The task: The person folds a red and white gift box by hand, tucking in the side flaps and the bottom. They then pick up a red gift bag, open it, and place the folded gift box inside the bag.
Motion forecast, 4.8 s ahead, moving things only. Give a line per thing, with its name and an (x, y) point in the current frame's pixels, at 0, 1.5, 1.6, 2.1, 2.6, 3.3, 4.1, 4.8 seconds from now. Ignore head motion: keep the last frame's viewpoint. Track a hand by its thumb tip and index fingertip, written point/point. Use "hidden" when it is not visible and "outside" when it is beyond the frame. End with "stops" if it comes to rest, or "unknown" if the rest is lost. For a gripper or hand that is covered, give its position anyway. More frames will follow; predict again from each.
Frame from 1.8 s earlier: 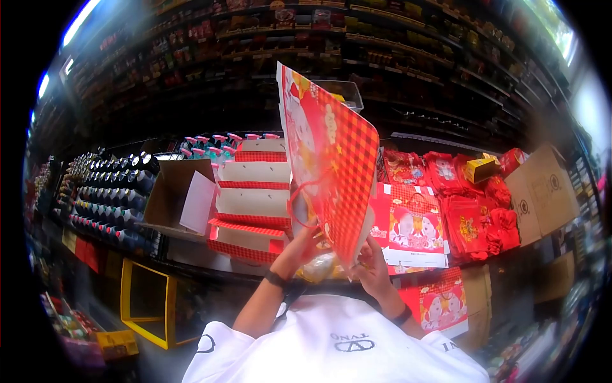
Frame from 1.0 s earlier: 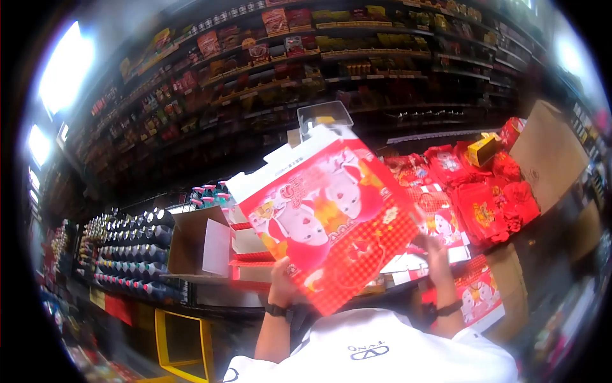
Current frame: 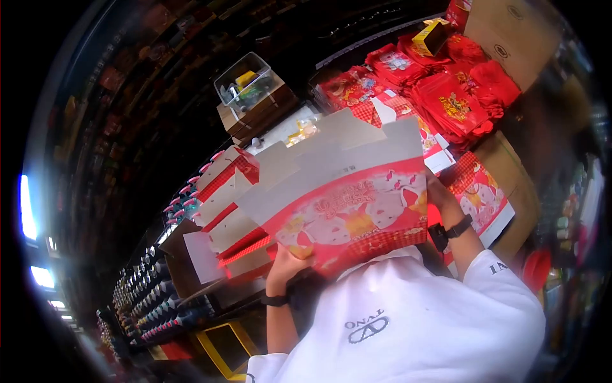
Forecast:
red and white gift box: (344, 199) (327, 221) (323, 224) (319, 222) (327, 226) (326, 236) (319, 244) (333, 232)
left hand: (315, 256)/(304, 233) (298, 251)/(277, 233) (295, 248)/(278, 235) (300, 243)/(276, 235) (300, 246)/(278, 237) (305, 254)/(283, 242) (289, 258)/(285, 249) (304, 256)/(278, 233)
right hand: (414, 168)/(397, 158) (391, 184)/(375, 164) (380, 181)/(371, 157) (290, 285)/(290, 267) (303, 251)/(317, 241) (305, 271)/(292, 241) (307, 276)/(297, 264) (319, 244)/(315, 237)

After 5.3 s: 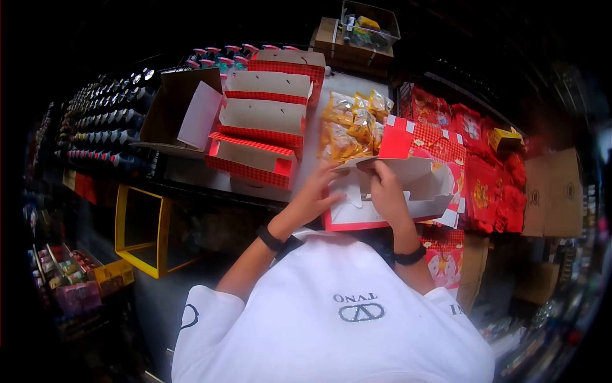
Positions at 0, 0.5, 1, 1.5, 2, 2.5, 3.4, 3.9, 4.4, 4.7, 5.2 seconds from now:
left hand: (343, 199)/(348, 173) (339, 191)/(332, 166) (346, 191)/(333, 161) (343, 187)/(335, 163) (339, 194)/(341, 174) (344, 208)/(341, 178) (344, 206)/(326, 171) (342, 205)/(324, 174) (346, 211)/(346, 194) (348, 216)/(352, 196) (346, 216)/(352, 196)
right hand: (365, 177)/(363, 160) (359, 183)/(363, 170) (360, 201)/(364, 196) (357, 207)/(362, 200) (352, 207)/(362, 201) (358, 181)/(368, 170) (354, 198)/(357, 171) (352, 198)/(350, 175) (360, 194)/(360, 172) (360, 190)/(358, 172) (366, 180)/(364, 164)

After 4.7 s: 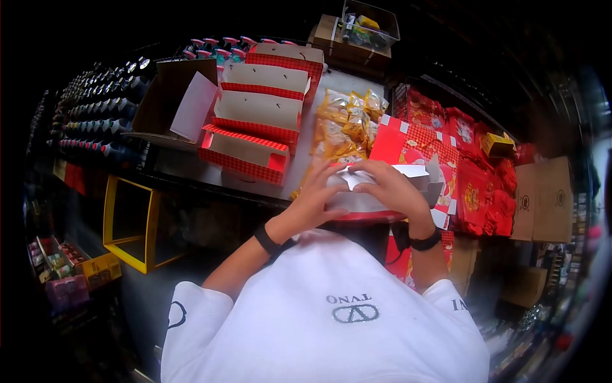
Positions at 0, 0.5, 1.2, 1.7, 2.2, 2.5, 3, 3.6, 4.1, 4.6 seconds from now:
red and white gift box: (379, 191) (375, 187) (374, 188) (372, 188) (383, 201) (390, 211) (392, 218) (385, 210) stops
left hand: (344, 213)/(348, 193) (341, 213)/(348, 193) (341, 214)/(346, 193) (342, 208)/(344, 179) (365, 203)/(374, 177) (381, 206)/(391, 182) (383, 207)/(384, 188) (380, 193)/(377, 181) (377, 188)/(376, 177) (375, 193)/(373, 181)
right hand: (357, 188)/(355, 170) (363, 178)/(361, 162) (358, 186)/(360, 171) (363, 185)/(359, 177) (381, 209)/(390, 194) (377, 229)/(392, 209) (381, 233)/(393, 218) (376, 230)/(386, 221) (371, 231)/(379, 216) (365, 242)/(376, 215)

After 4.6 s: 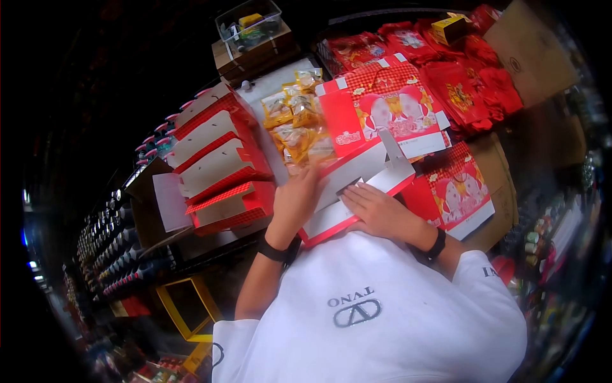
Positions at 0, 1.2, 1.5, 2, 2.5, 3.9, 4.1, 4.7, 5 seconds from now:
red and white gift box: (349, 189) (339, 182) (339, 188) (325, 184) (322, 186) (337, 188) stops
left hand: (326, 181)/(319, 170) (346, 222)/(320, 165) (343, 229)/(323, 169) (337, 215)/(307, 165) (304, 190)/(295, 162) (339, 231)/(335, 186) (341, 232)/(338, 191) (304, 227)/(316, 186) (318, 224)/(325, 180)
right hand: (350, 228)/(346, 197) (352, 215)/(343, 167) (360, 216)/(329, 166) (351, 207)/(334, 155) (352, 205)/(340, 177) (385, 154)/(391, 141) (380, 152)/(385, 142) (372, 174)/(376, 136) (371, 153)/(366, 145)

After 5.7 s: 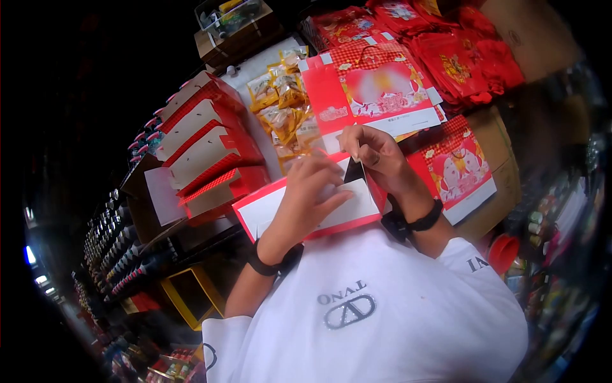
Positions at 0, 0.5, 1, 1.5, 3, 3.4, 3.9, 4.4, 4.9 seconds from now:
red and white gift box: (311, 199) (309, 207) (306, 211) (306, 213) (316, 191) (319, 190) (317, 192) stops
left hand: (345, 199)/(338, 185) (335, 191)/(351, 181) (339, 193)/(344, 185) (344, 196)/(344, 180) (327, 170)/(331, 153) (325, 163)/(330, 147) (321, 166)/(326, 149) stops
right hand: (368, 148)/(358, 156) (375, 150)/(360, 164) (368, 165)/(357, 173) (364, 185)/(355, 174) (342, 160)/(346, 138) (339, 162)/(346, 139) (335, 172)/(350, 140) (331, 170)/(344, 140) (332, 167)/(349, 133)

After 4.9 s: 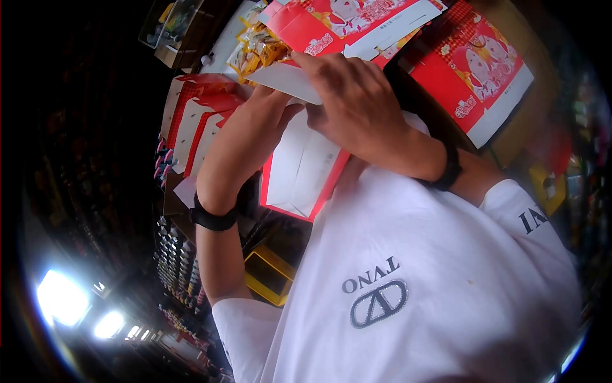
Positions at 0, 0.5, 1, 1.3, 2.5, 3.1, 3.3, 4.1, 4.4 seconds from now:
red and white gift box: (302, 148) (302, 155) (302, 158) (303, 156) (307, 134) (307, 138) (306, 139) (305, 141) (313, 143)
left hand: (297, 109)/(297, 94) (302, 122)/(304, 87) (308, 131)/(306, 94) (319, 131)/(309, 82) (327, 126)/(300, 64) (366, 150)/(350, 84) (366, 151)/(349, 84) (365, 148)/(343, 81) (361, 159)/(355, 94)
right hand: (313, 106)/(300, 60) (314, 110)/(300, 56) (318, 110)/(306, 59) (320, 105)/(305, 57) (328, 84)/(322, 47) (343, 81)/(312, 44) (347, 76)/(315, 40) (355, 121)/(312, 57) (360, 99)/(338, 56)

